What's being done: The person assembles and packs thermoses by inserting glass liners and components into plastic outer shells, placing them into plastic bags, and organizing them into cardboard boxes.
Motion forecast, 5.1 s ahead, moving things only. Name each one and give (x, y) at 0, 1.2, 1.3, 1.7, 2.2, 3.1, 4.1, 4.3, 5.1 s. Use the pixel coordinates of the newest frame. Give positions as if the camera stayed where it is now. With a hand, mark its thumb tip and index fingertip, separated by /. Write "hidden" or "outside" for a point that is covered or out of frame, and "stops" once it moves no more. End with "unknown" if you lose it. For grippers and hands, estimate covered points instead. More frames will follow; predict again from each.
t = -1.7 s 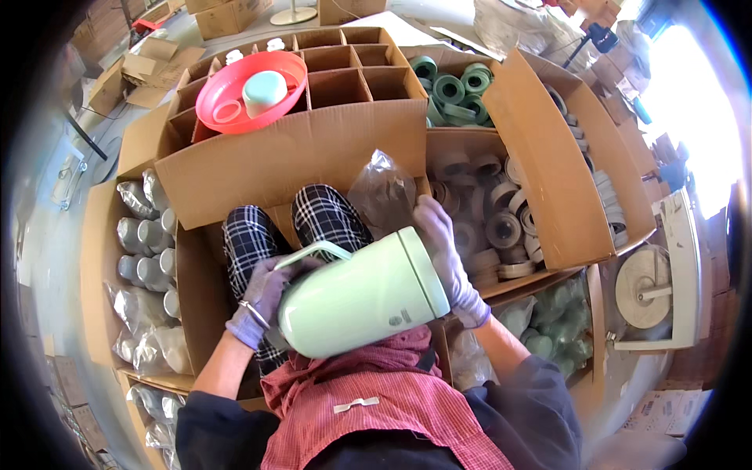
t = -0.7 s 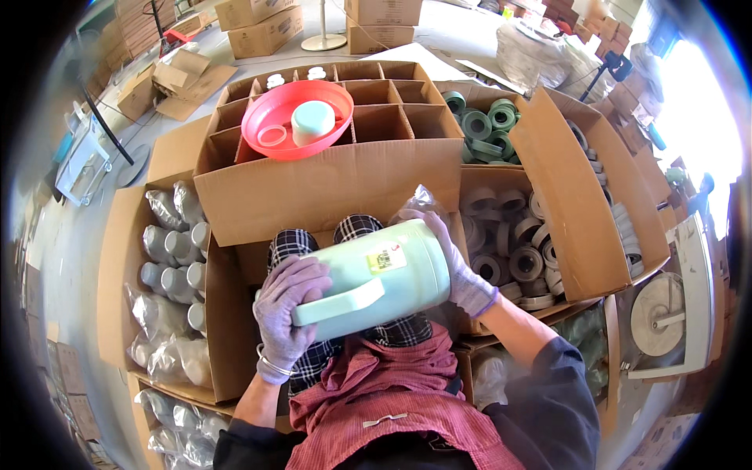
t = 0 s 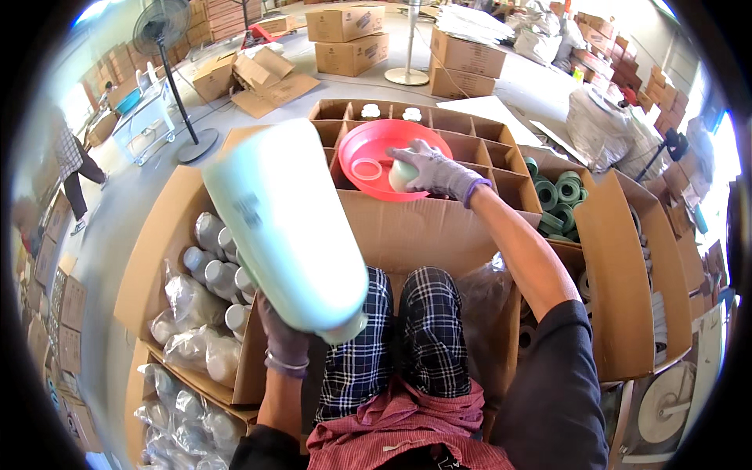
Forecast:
mint green thermos: (291, 229) (338, 328) (333, 327) (333, 326) (335, 314) (336, 363) (405, 336) (418, 373) (416, 378)
mint green cup lid: (405, 174) hidden hidden hidden hidden hidden (386, 240) (420, 296) (429, 312)
red two-pronged wrench: hidden (399, 158) (404, 139) (382, 287) (419, 295) (342, 365) (411, 152) (409, 175) (409, 175)
left hand: (300, 291)/(289, 269) (279, 316)/(296, 323) (279, 315)/(296, 324) (310, 300)/(322, 300) (276, 301)/(282, 296) (334, 321)/(341, 327) (394, 320)/(396, 290) (404, 361)/(407, 339) (331, 283)/(328, 257)
right hand: (400, 181)/(393, 145) (405, 166)/(407, 154) (395, 151)/(402, 147) (381, 308)/(376, 305) (402, 279)/(394, 288) (380, 333)/(354, 356) (417, 157)/(418, 151) (509, 224)/(505, 205) outside

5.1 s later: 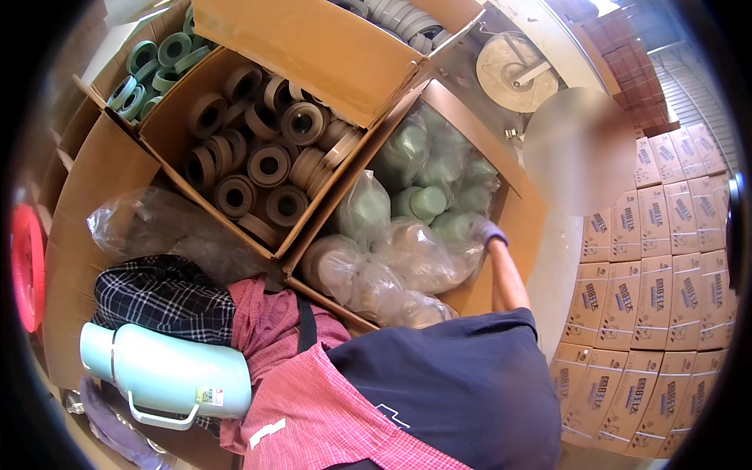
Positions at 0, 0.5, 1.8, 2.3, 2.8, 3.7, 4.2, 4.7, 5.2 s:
mint green thermos: (174, 374) (174, 374) (174, 374) (166, 359) (177, 362) (430, 153) (422, 137) hidden hidden
mint green cup lid: (99, 350) (99, 350) (99, 350) (105, 337) (116, 343) hidden hidden hidden hidden
clear plastic bag: (461, 235) (188, 102) (95, 309) (140, 333) (161, 355) (430, 147) (425, 134) hidden hidden
mint green cup lid: (428, 202) hidden hidden hidden hidden hidden (429, 206) (461, 155) (199, 361)
mint green thermos: hidden hidden hidden hidden hidden hidden hidden (431, 222) (448, 198)
left hand: (91, 397)/(81, 375) (119, 296)/(83, 227) (100, 391)/(97, 374) (208, 439)/(209, 420) (272, 420)/(278, 404) (226, 342)/(233, 318) (216, 329)/(230, 313) (256, 288)/(251, 243) (201, 385)/(205, 373)
right hand: (463, 232)/(466, 228) (126, 4)/(114, 23) (120, 272)/(90, 243) (174, 289)/(161, 282) (233, 312)/(211, 299) (405, 175)/(408, 175) (427, 196)/(444, 181) (465, 156)/(474, 126) (440, 216)/(448, 208)

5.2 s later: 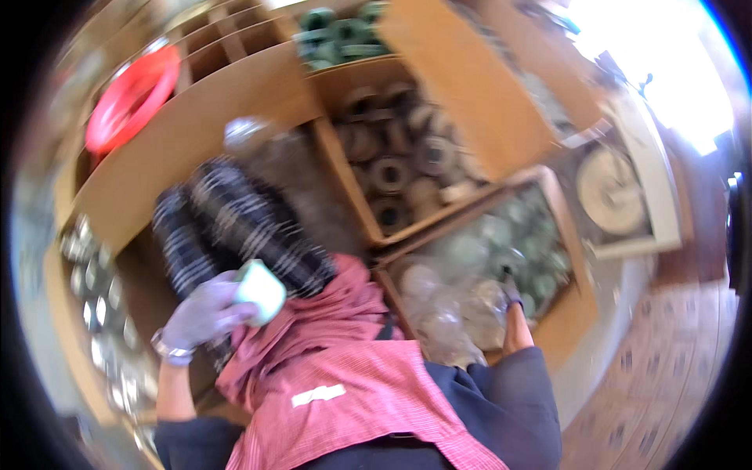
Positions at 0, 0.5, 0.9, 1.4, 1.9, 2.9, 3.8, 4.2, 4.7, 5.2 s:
mint green cup lid: (260, 293) (251, 309) (251, 309) (121, 80) (115, 109) stops
mint green thermos: (505, 264) (530, 168) (114, 243) (172, 252) (178, 215) (187, 286) (134, 319) (125, 288) (121, 274) (205, 266)
silver glass liner: (132, 57) (132, 57) (132, 57) (132, 57) (150, 55) (90, 203) (161, 288) (153, 239) (201, 234) (198, 249)
left hand: (254, 314)/(259, 306) (202, 218)/(212, 194) (86, 267)/(81, 255) (158, 250)/(170, 241) (150, 242)/(173, 257) (44, 255)/(58, 222) (183, 319)/(150, 289) (172, 315)/(157, 298) (98, 280)/(94, 266) (200, 254)/(192, 239)
right hand: (493, 277)/(501, 274) (585, 210)/(595, 189) (248, 282)/(228, 231) (141, 87)/(146, 78) (145, 71)/(147, 54) (166, 225)/(146, 168) (174, 340)/(107, 263) (117, 307)/(88, 204) (183, 298)/(152, 193) (297, 88)/(296, 83)

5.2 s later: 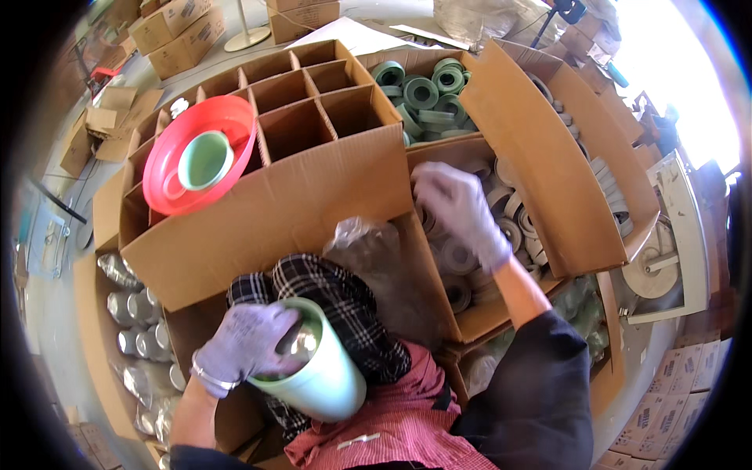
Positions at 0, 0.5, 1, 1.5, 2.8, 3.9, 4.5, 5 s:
mint green thermos: (311, 364) (300, 337) (288, 357) (288, 391) (285, 401) (339, 381) (328, 362) (312, 360)
silver glass liner: (300, 341) (290, 343) (277, 346) (270, 364) hidden hidden hidden hidden
green threaded thermos base: hidden hidden (377, 74) (209, 259) (258, 357) (424, 349) (407, 314) (392, 302)
left hand: (301, 345)/(291, 326) (296, 382)/(293, 324) (278, 319)/(267, 275) (160, 289)/(204, 243) (265, 331)/(257, 291) (287, 382)/(299, 370) (279, 365)/(282, 353) (270, 363)/(265, 340)
right hand: (421, 188)/(419, 179) (401, 138)/(405, 137) (412, 93)/(425, 62) (244, 274)/(190, 266) (316, 393)/(281, 364) (404, 307)/(385, 286) (380, 256)/(356, 263) (382, 247)/(340, 238)

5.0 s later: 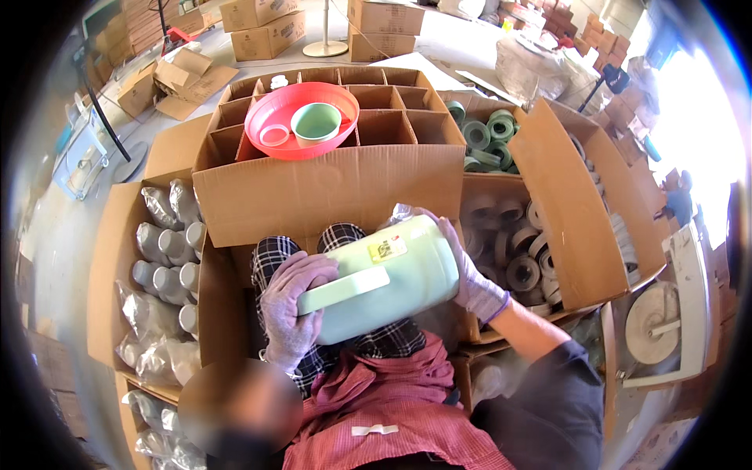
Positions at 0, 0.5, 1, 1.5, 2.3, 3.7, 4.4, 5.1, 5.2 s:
red two-pronged wrench: (347, 121) (347, 121) (347, 121) (347, 121) (347, 121) (277, 265) (367, 273) (315, 127) (315, 127)
mint green cup lid: (316, 125) (316, 125) (317, 125) (309, 202) (323, 298) hidden (163, 264) (350, 249) (353, 252)
mint green thermos: (376, 282) (307, 271) (199, 172) (217, 180) (196, 238) (279, 308) (256, 270) (366, 333) (368, 334)
green threaded thermos base: (444, 256) (351, 223) (151, 157) (162, 166) (120, 202) (304, 296) (325, 273) hidden hidden
left hand: (329, 286)/(331, 266) (233, 278)/(243, 264) (226, 224)/(227, 200) (237, 233)/(249, 207) (262, 280)/(254, 253) (261, 272)/(276, 275) (182, 245)/(184, 229) (342, 310)/(328, 275) (335, 311)/(328, 274)
right hand: (444, 214)/(407, 209) (377, 282)/(312, 209) (332, 117)/(339, 102) (330, 248)/(320, 210) (335, 265)/(292, 267) (324, 292)/(290, 297) (343, 262)/(343, 275) (408, 200)/(415, 189) (491, 276)/(496, 265)

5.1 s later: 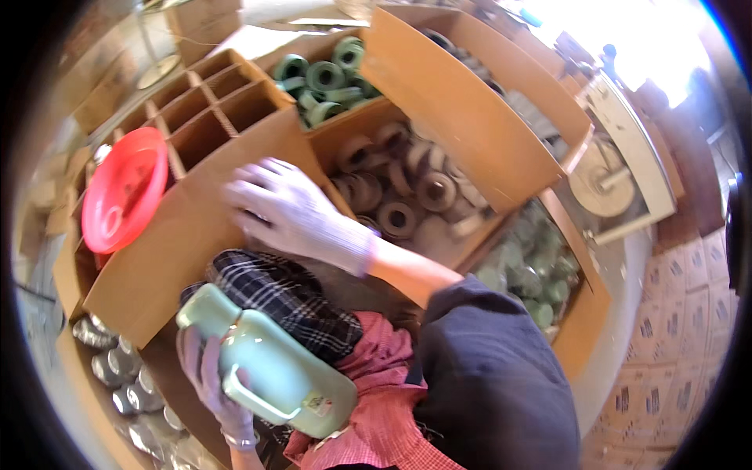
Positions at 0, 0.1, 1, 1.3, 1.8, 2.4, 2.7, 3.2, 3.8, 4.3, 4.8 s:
mint green cup lid: (208, 313) (215, 311) (215, 317) (215, 317) (215, 317) (215, 317) (215, 317) (226, 319) (210, 337) (527, 212) (548, 251)
mint green thermos: (282, 374) (286, 371) (280, 372) (280, 372) (280, 372) (280, 372) (280, 372) (289, 376) (281, 368) (484, 298) (524, 270)
clear plastic bag: hidden hidden (545, 290) (553, 289) (357, 132) (246, 139) (210, 252) (267, 314) (269, 349) (495, 286) (527, 266)
left hand: (244, 370)/(215, 340) (239, 373)/(216, 337) (163, 358)/(153, 334) (166, 355)/(150, 330) (285, 280)/(258, 204) (182, 162)/(195, 154) (142, 301)/(153, 298) (264, 440)/(269, 427) (366, 446)/(375, 439) (353, 417)/(366, 404) (352, 361)/(357, 351)
right hand: (237, 217)/(237, 201) (384, 236)/(383, 223) (535, 293)/(558, 290) (550, 293)/(551, 294) (347, 20)/(321, 29) (239, 172)/(225, 123) (253, 233)/(246, 202) (331, 344)/(321, 338) (379, 362)/(362, 344) (535, 284)/(530, 269) (495, 275)/(496, 276)

